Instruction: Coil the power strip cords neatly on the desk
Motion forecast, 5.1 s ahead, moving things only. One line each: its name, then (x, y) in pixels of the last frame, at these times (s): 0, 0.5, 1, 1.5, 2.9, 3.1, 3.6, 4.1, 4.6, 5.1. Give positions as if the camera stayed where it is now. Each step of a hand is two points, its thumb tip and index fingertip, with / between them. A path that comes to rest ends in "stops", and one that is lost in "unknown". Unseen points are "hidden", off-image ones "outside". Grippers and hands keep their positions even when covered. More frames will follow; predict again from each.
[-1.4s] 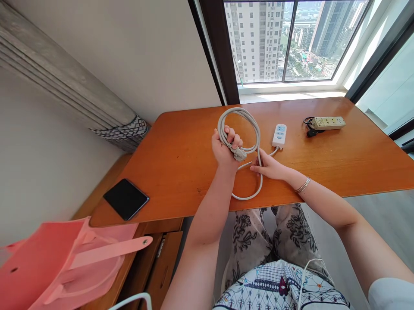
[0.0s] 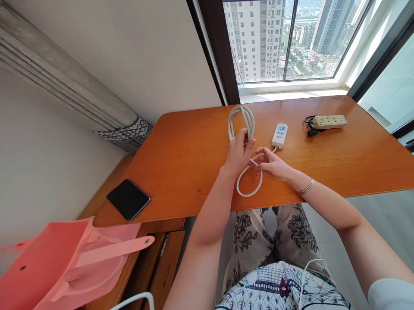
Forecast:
white power strip with grey cord: (279, 135) (279, 136) (279, 136) (279, 135) (277, 130) (277, 130) (275, 122) (272, 122) (255, 131) (253, 135)
left hand: (255, 139)/(250, 137) (256, 140)/(251, 140) (261, 140)/(253, 141) (262, 146)/(258, 152) (257, 145)/(246, 144) (253, 143)/(245, 141) (258, 145)/(254, 150) (225, 118)/(240, 141) (212, 120)/(231, 134) (228, 119)/(236, 135)
right hand: (254, 169)/(256, 155) (255, 170)/(254, 154) (253, 172)/(251, 157) (261, 166)/(263, 159) (259, 167)/(257, 150) (262, 179)/(256, 165) (273, 133)/(280, 133) (278, 130)/(272, 136) (261, 147)/(260, 141) (264, 146)/(264, 139)

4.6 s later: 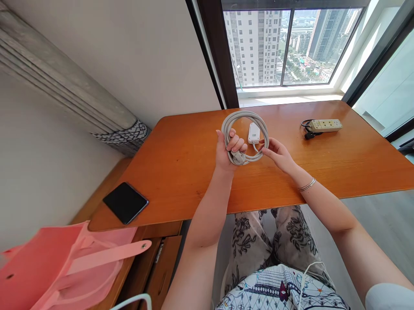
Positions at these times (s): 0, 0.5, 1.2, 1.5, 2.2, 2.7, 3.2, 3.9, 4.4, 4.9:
white power strip with grey cord: (254, 133) (252, 138) (251, 139) (250, 140) (250, 137) (250, 135) (269, 147) (287, 146) hidden hidden
left hand: (213, 123)/(231, 137) (228, 122)/(236, 137) (239, 131)/(242, 143) (241, 134)/(243, 144) (244, 135)/(246, 142) (246, 134)/(240, 132) (268, 147)/(264, 139) (256, 142)/(255, 142) (261, 150)/(259, 147) (260, 152)/(260, 149)
right hand: (260, 149)/(259, 144) (263, 149)/(263, 142) (262, 150)/(265, 138) (264, 148)/(266, 140) (264, 148)/(266, 144) (266, 144)/(267, 142) (274, 136)/(279, 128) (286, 139)/(294, 131) unknown

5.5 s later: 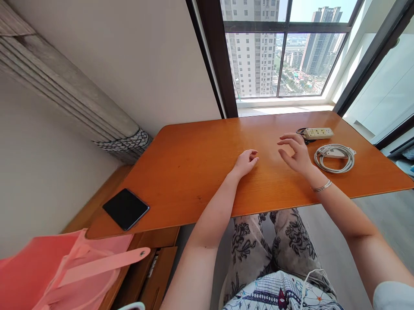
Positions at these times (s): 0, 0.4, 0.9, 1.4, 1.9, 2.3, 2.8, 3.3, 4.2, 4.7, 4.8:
right hand: (280, 148)/(278, 144) (261, 159)/(255, 154) (261, 162)/(259, 157) (261, 162)/(259, 157) (260, 162)/(258, 157) (261, 162)/(259, 157) (261, 162)/(258, 157) (259, 162)/(256, 154) (334, 146)/(348, 134) (330, 153)/(337, 150) (332, 159)/(336, 153)

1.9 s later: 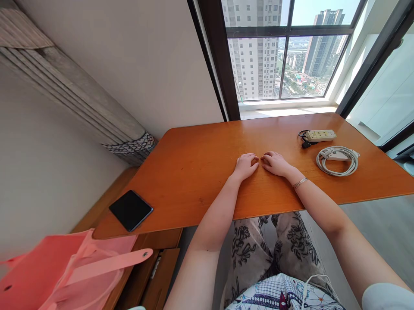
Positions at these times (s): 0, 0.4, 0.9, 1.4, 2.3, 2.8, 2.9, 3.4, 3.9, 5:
white power strip with grey cord: (337, 157) (337, 157) (337, 157) (337, 157) (337, 157) (336, 157) (336, 156) (288, 158) (268, 150) (254, 143)
left hand: (257, 164)/(259, 160) (258, 164)/(259, 160) (257, 164)/(259, 160) (257, 163)/(259, 160) (257, 163)/(259, 160) (257, 164)/(259, 161) (258, 164)/(259, 161) (259, 159)/(260, 158) (254, 148)/(256, 152) unknown
right hand: (262, 165)/(260, 159) (263, 165)/(260, 160) (262, 165)/(260, 159) (260, 165)/(258, 157) (337, 149)/(352, 136) (333, 156)/(341, 152) (336, 161)/(339, 155) (288, 164)/(289, 152) (274, 150)/(276, 145) (273, 150)/(269, 153)

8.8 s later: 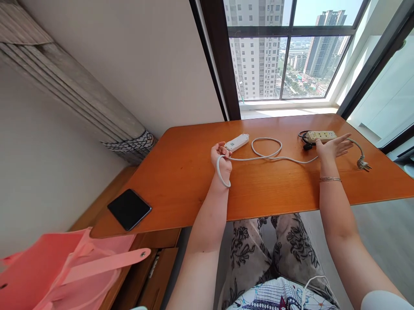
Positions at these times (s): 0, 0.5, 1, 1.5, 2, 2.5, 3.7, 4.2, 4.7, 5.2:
cream power strip with black cord: (320, 136) (320, 136) (320, 136) (295, 133) (268, 121) (227, 141) (190, 150) (190, 152) (190, 153) (194, 153)
left hand: (216, 143)/(222, 145) (225, 143)/(228, 145) (228, 144)/(232, 145) (245, 147)/(248, 147) (254, 152)/(251, 141) (235, 138)/(235, 136) (183, 147)/(193, 145) (182, 147)/(193, 146) unknown
right hand: (316, 137)/(344, 131) (300, 140)/(312, 127) (300, 144)/(308, 132) (288, 139)/(293, 134) (273, 150)/(267, 146) (263, 159)/(261, 150) (321, 127)/(323, 122) (308, 137)/(305, 136) (300, 143)/(301, 136) (326, 132)/(325, 118)

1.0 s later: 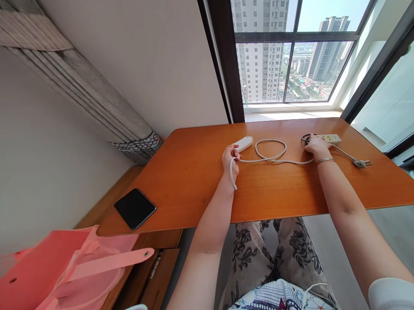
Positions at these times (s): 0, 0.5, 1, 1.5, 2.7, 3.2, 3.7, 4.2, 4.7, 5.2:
cream power strip with black cord: (325, 139) (300, 136) (274, 125) (234, 143) (198, 152) (198, 153) (197, 154) (202, 154) (200, 154) (203, 150)
left hand: (233, 146)/(237, 147) (249, 150)/(252, 150) (258, 154)/(256, 143) (240, 140)/(240, 139) (189, 148)/(199, 146) (188, 148)/(198, 148) unknown
right hand: (303, 147)/(312, 135) (292, 142)/(296, 138) (277, 153)/(271, 149) (266, 161)/(265, 153) (325, 131)/(327, 126) (312, 141)/(309, 140) (304, 146)/(304, 140) (330, 136)/(329, 122) (306, 140)/(315, 135) (278, 152)/(278, 138)

